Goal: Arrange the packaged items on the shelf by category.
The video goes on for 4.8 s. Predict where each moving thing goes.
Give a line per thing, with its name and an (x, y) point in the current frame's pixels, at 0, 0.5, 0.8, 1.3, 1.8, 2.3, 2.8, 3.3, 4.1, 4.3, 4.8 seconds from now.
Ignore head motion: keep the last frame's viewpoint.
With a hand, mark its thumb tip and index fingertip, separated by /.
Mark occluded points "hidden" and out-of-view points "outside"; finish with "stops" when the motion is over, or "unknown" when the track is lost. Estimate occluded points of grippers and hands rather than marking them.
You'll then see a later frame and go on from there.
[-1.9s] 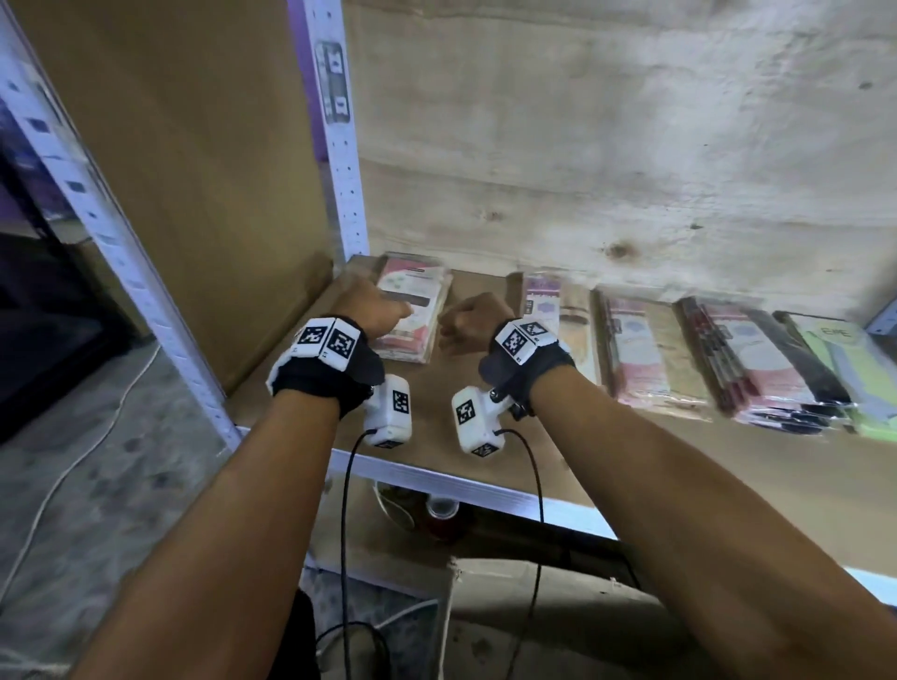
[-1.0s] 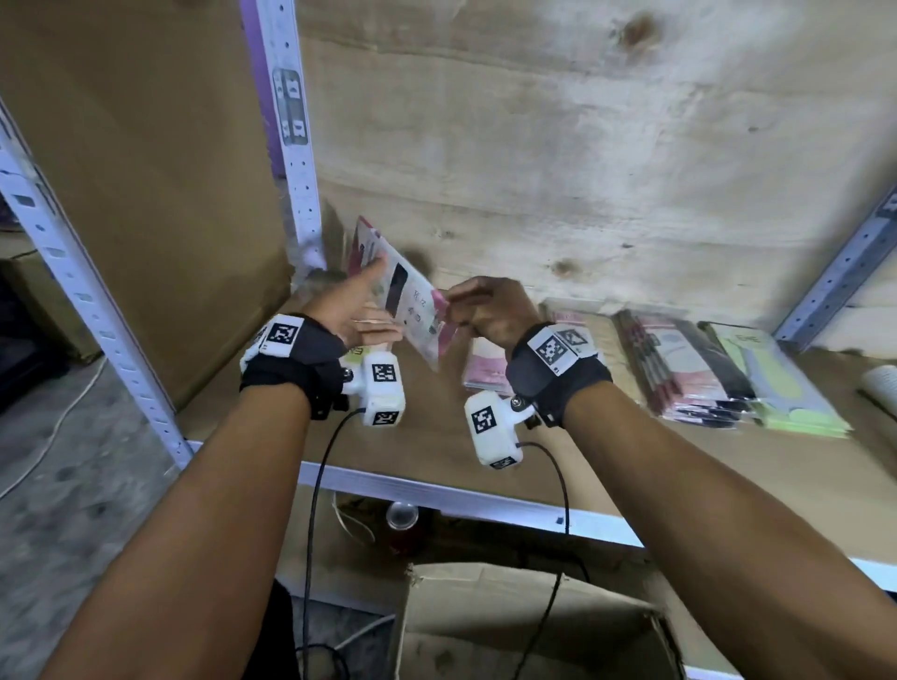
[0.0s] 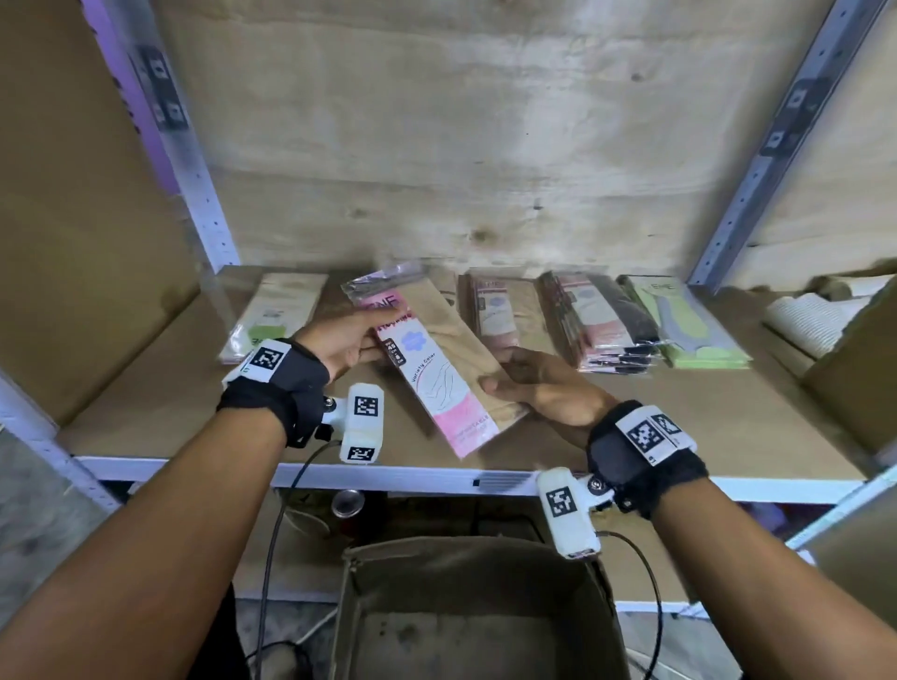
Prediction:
beige stocking pack with pink label: (435, 358) (462, 398) (472, 394) (472, 390) (488, 332) (491, 310) (494, 295) (512, 309) stops
left hand: (405, 312)/(408, 308) (405, 292)/(401, 317) (409, 280)/(389, 328) (415, 292)/(421, 324) (399, 287)/(416, 324) (477, 366)/(475, 347) (476, 351)/(467, 332) (493, 337)/(483, 324) (409, 281)/(406, 293) (326, 299)/(315, 305) (263, 328)/(245, 333)
right hand: (488, 393)/(484, 371) (526, 414)/(511, 393) (540, 414)/(518, 389) (544, 411)/(525, 387) (555, 375)/(539, 347) (520, 363)/(520, 341) (535, 354)/(541, 325) (549, 333)/(550, 326) (527, 321)/(526, 319) (459, 329)/(457, 330) (306, 338)/(303, 336)

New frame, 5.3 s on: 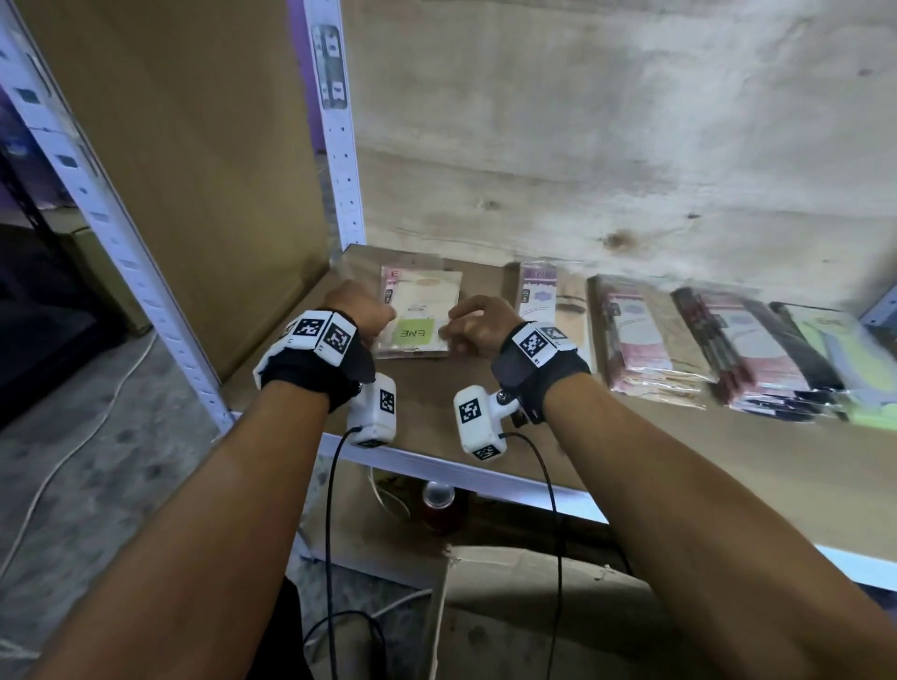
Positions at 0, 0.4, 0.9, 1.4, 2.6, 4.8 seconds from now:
green ENE foot sock pack: (419, 310) (506, 269) (610, 293) (657, 376) (641, 369) (873, 366)
left hand: (389, 311)/(376, 317) (456, 287)/(467, 259) (607, 233)/(600, 239) (620, 305)/(614, 305) (581, 257)/(586, 293) (877, 361)/(854, 346)
right hand: (448, 337)/(453, 321) (555, 269)/(535, 267) (667, 285)/(656, 289) (693, 404)/(686, 396) (732, 409)/(722, 403) outside

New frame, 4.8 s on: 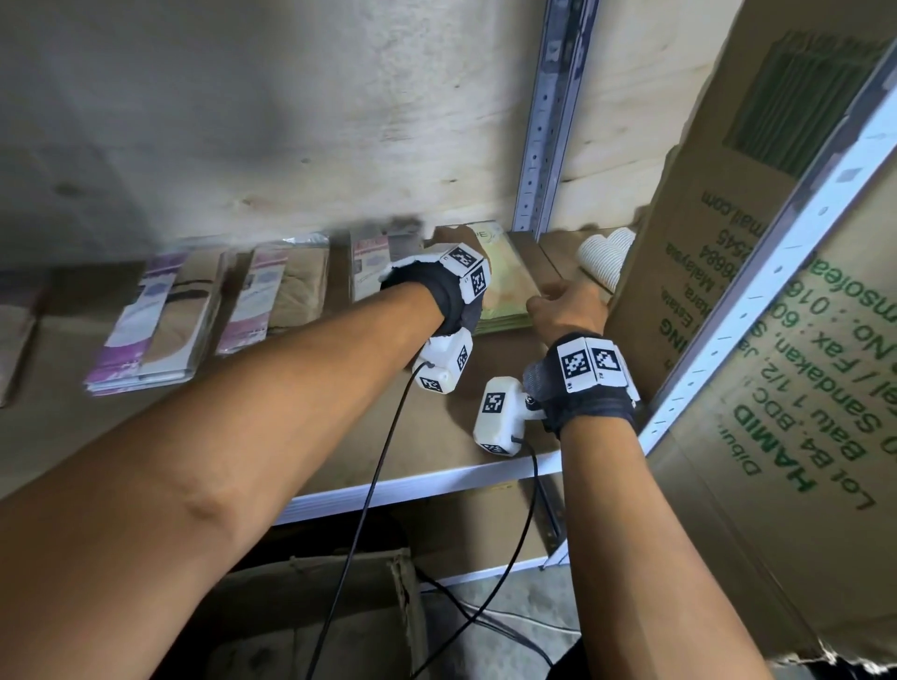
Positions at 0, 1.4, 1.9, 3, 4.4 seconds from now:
beige stocking pack with pink label: (13, 334) (13, 334) (21, 351) (243, 283) (245, 300)
left hand: (483, 270)/(467, 261) outside outside (63, 253)/(132, 300) (228, 257)/(212, 245)
right hand: (535, 298)/(543, 284) outside outside (283, 305)/(270, 297) (368, 248)/(373, 241)

